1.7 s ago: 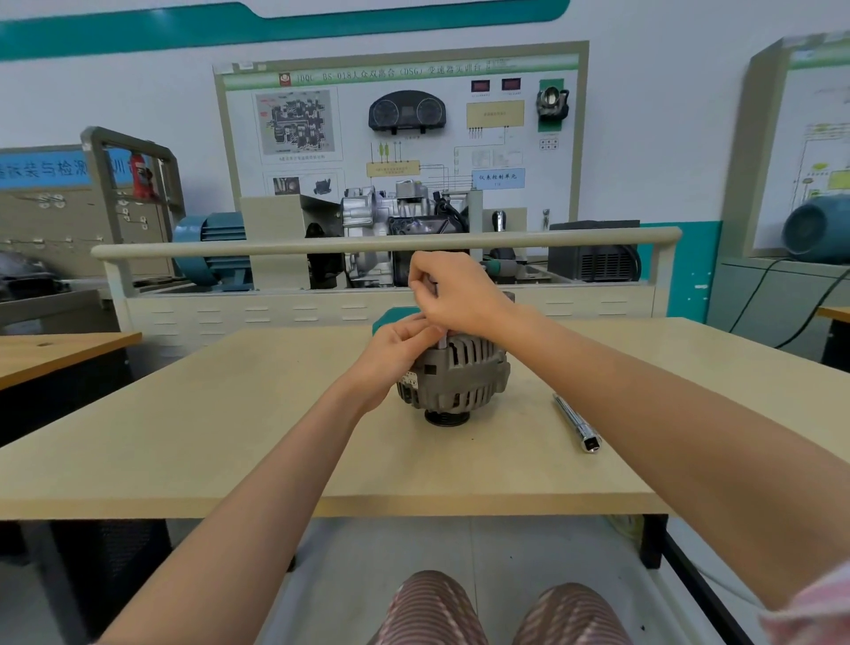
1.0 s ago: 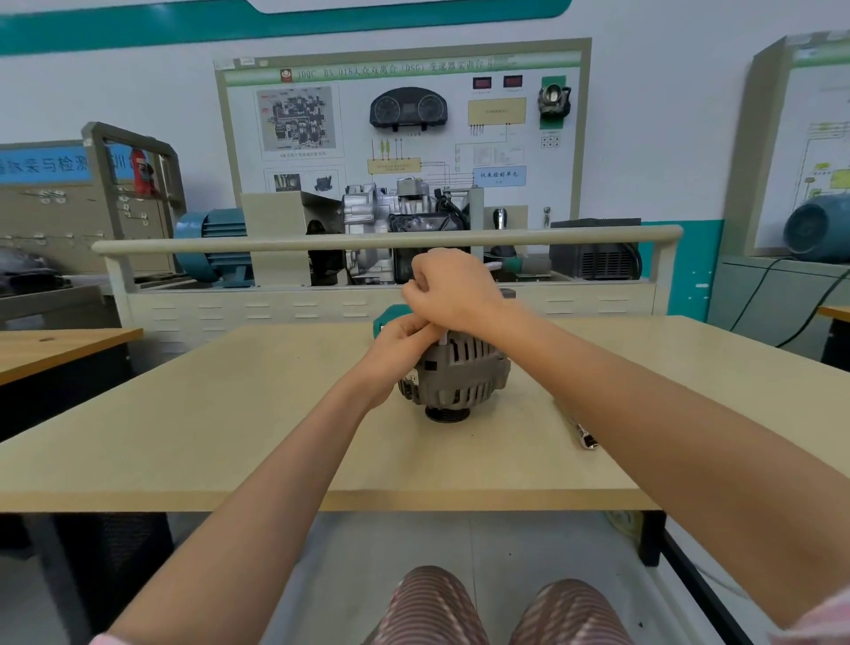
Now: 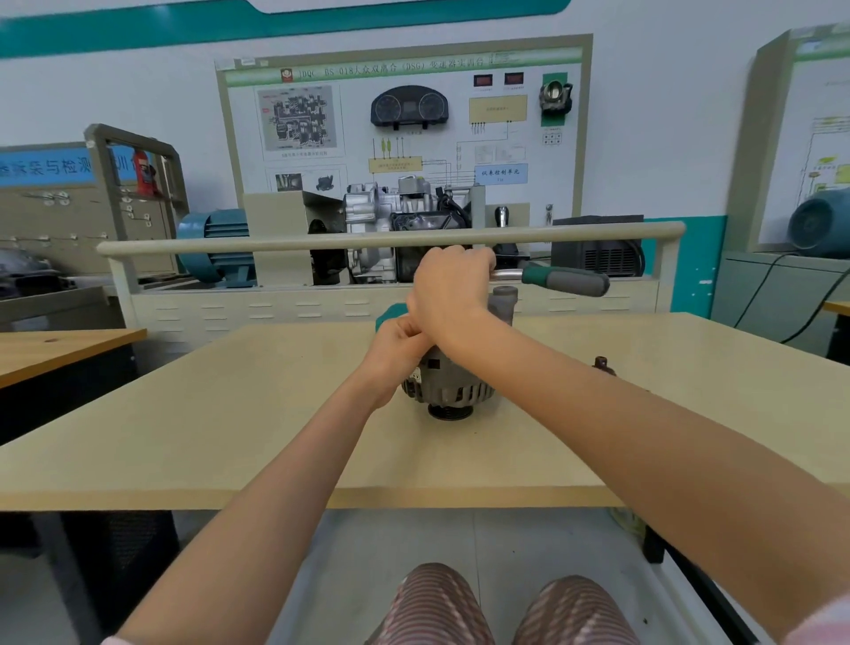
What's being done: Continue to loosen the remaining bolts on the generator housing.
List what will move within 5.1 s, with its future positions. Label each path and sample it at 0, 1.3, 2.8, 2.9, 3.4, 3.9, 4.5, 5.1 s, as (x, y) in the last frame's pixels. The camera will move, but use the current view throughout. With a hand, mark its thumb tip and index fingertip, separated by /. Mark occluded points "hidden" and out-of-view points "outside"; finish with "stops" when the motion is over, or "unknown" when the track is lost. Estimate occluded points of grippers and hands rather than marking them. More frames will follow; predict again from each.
ratchet wrench with green and gray handle: (518, 274) hidden (509, 267) (508, 268) (442, 276) (504, 263) (442, 281) (490, 256)
left hand: (435, 337)/(446, 345) (449, 322)/(464, 335) (424, 343)/(438, 343) (425, 343)/(439, 341) (451, 319)/(465, 316) (430, 339)/(443, 341) (450, 316)/(464, 321) (436, 335)/(446, 340)
right hand: (431, 273)/(439, 272) (417, 247)/(420, 292) (413, 278)/(429, 269) (408, 274)/(428, 270) (432, 232)/(442, 265) (416, 272)/(430, 274) (428, 233)/(437, 266) (413, 262)/(419, 282)

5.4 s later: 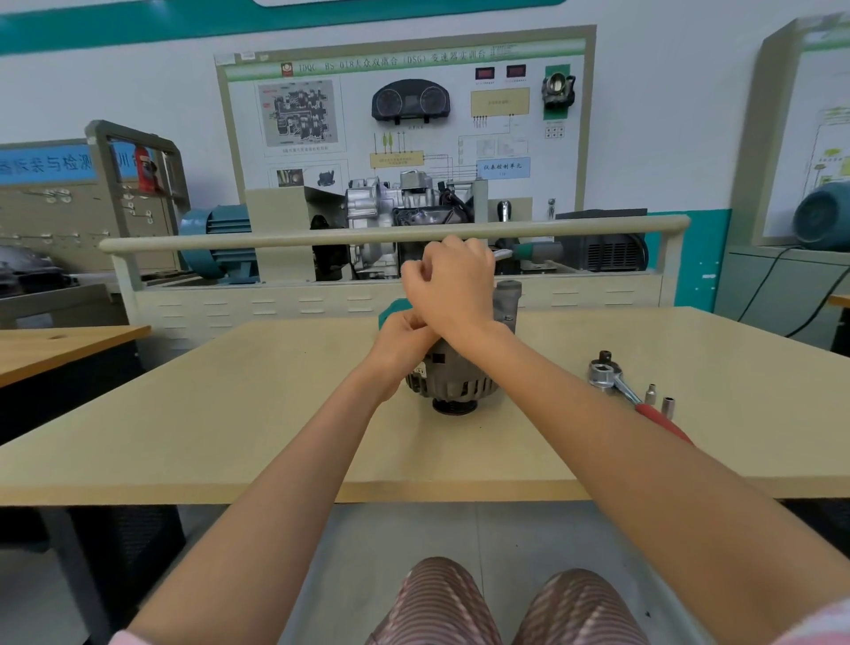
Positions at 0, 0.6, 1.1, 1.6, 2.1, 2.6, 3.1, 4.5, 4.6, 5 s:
ratchet wrench with green and gray handle: (505, 254) (447, 273) (511, 262) (449, 273) (507, 257) hidden hidden (493, 250) (507, 254) (489, 249)
left hand: (443, 328)/(453, 331) (457, 311)/(468, 307) (435, 332)/(447, 333) (459, 309)/(474, 310) (438, 331)/(449, 333) (455, 313)/(470, 315) (452, 320)/(464, 325) (435, 333)/(445, 337) (432, 331)/(445, 333) (454, 320)/(466, 325)
right hand: (416, 255)/(426, 283) (438, 229)/(441, 259) (422, 262)/(433, 269) (435, 227)/(447, 257) (419, 257)/(431, 271) (431, 236)/(436, 268) (425, 230)/(428, 267) (413, 248)/(420, 266) (418, 259)/(436, 256) (418, 238)/(428, 277)

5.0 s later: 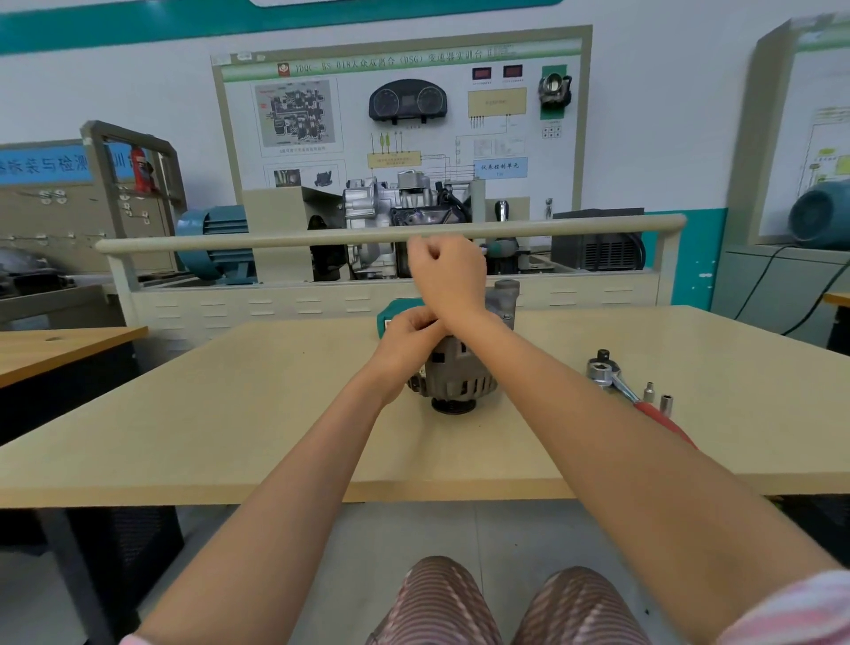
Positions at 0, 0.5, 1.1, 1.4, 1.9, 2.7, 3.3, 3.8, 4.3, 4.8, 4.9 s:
ratchet wrench with green and gray handle: (487, 249) (442, 274) (490, 250) (445, 271) (507, 254) (441, 272) (502, 252) (505, 251) (508, 251) (449, 293) (447, 272)
left hand: (452, 319)/(464, 325) (457, 312)/(469, 314) (450, 318)/(463, 331) (453, 313)/(469, 322) (432, 333)/(445, 334) (454, 316)/(465, 319) (446, 323)/(455, 328) (457, 310)/(472, 313) (428, 332)/(442, 335) (457, 306)/(474, 311) (459, 305)/(476, 312)
right hand: (416, 238)/(426, 277) (444, 226)/(437, 258) (418, 233)/(430, 272) (441, 221)/(447, 246) (411, 255)/(429, 260) (446, 221)/(435, 253) (412, 242)/(420, 283) (436, 226)/(439, 258) (409, 257)/(428, 263) (433, 225)/(440, 261) (439, 222)/(445, 252)

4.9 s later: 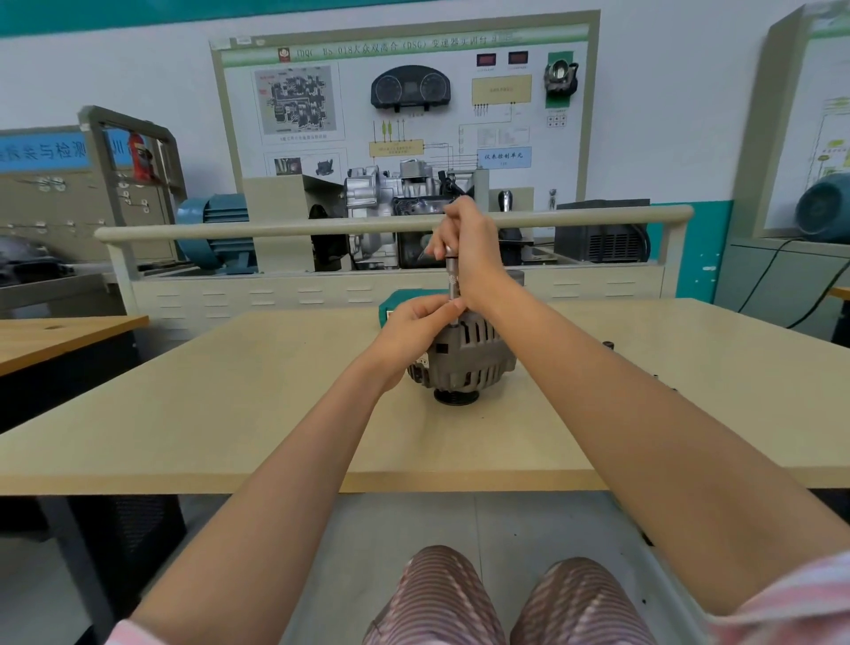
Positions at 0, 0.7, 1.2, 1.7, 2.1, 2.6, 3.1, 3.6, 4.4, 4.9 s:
ratchet wrench with green and gray handle: (452, 261) (450, 251) (516, 242) (515, 243) (448, 251) (442, 248) (454, 250) (530, 252) (448, 245) (453, 247)
left hand: (463, 295)/(480, 302) (462, 300)/(477, 307) (457, 304)/(477, 320) (441, 321)/(462, 332) (462, 302)/(473, 316) (465, 306)/(476, 309) (466, 307)/(475, 309) (458, 315)/(475, 328) (465, 305)/(478, 304) (466, 307)/(475, 309)
right hand: (443, 210)/(450, 240) (440, 246)/(430, 242) (468, 244)/(465, 244) (471, 244)/(467, 236) (454, 234)/(436, 238) (411, 250)/(421, 243) (454, 244)/(441, 236) (496, 242)/(484, 237) (417, 248)/(409, 244) (456, 244)/(447, 236)

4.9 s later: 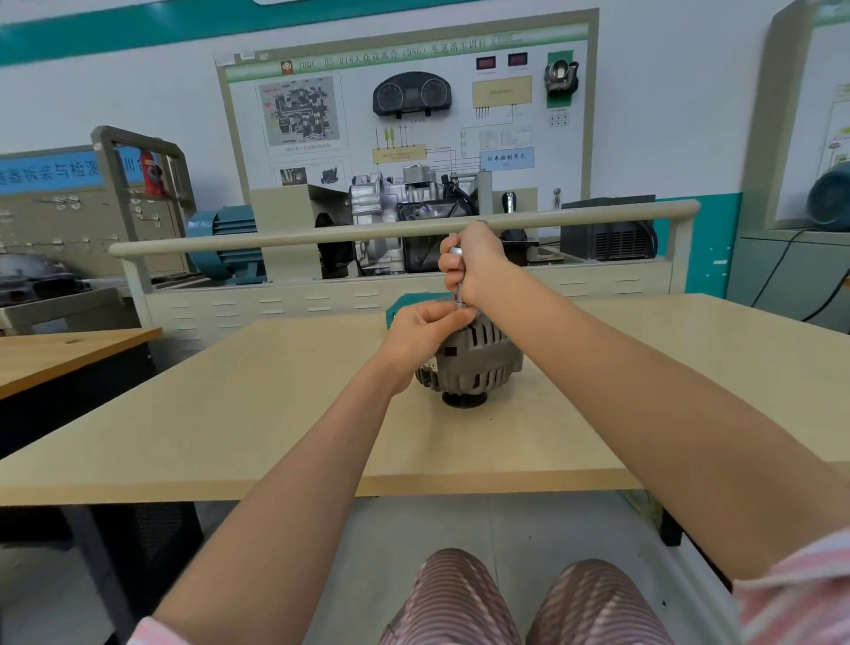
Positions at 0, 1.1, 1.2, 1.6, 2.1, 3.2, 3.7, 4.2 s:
ratchet wrench with green and gray handle: (457, 251) (453, 252) (452, 252) (453, 251) (520, 245) (450, 252) (503, 237) (506, 238)
right hand: (460, 248)/(450, 241) (427, 252)/(428, 245) (429, 254)/(429, 245) (457, 248)/(446, 245) (472, 242)/(475, 245) (439, 253)/(425, 247) (475, 243)/(477, 235) (475, 244)/(475, 245)

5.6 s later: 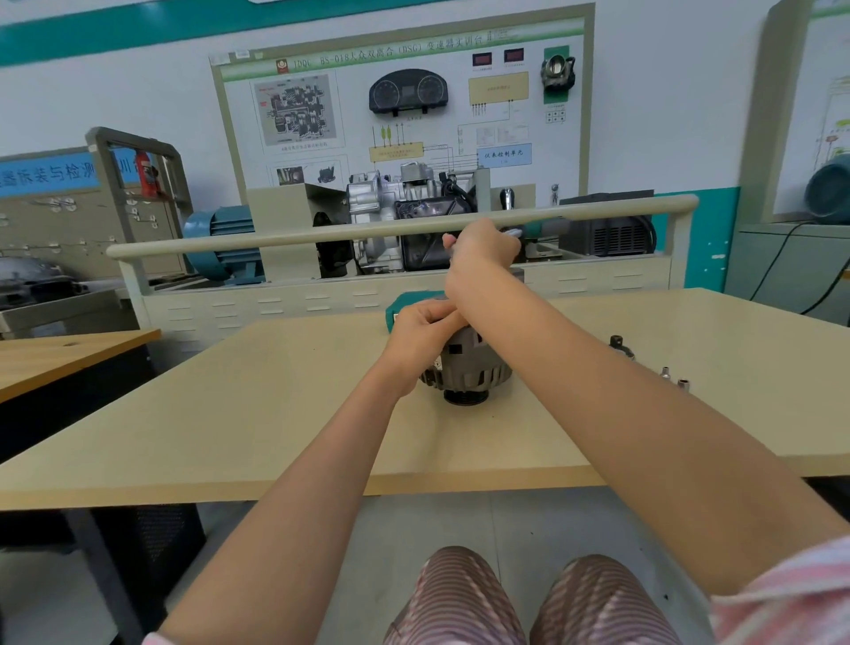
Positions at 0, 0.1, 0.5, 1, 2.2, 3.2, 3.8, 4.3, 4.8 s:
ratchet wrench with green and gray handle: (514, 233) (505, 230) (460, 252) (461, 253) (460, 249) (531, 242) (457, 248) (452, 248) (516, 234)
left hand: (469, 312)/(482, 318) (470, 307)/(483, 311) (472, 300)/(486, 298) (473, 301)/(482, 300) (473, 302)/(489, 306) (461, 320)/(479, 333) (475, 302)/(487, 306) (473, 303)/(484, 305) (461, 318)/(472, 328)
right hand: (479, 236)/(491, 226) (475, 234)/(477, 227) (445, 242)/(420, 247) (459, 239)/(437, 225) (445, 245)/(413, 250) (481, 238)/(494, 239) (449, 244)/(438, 241) (435, 252)/(416, 251) (476, 232)/(478, 240)

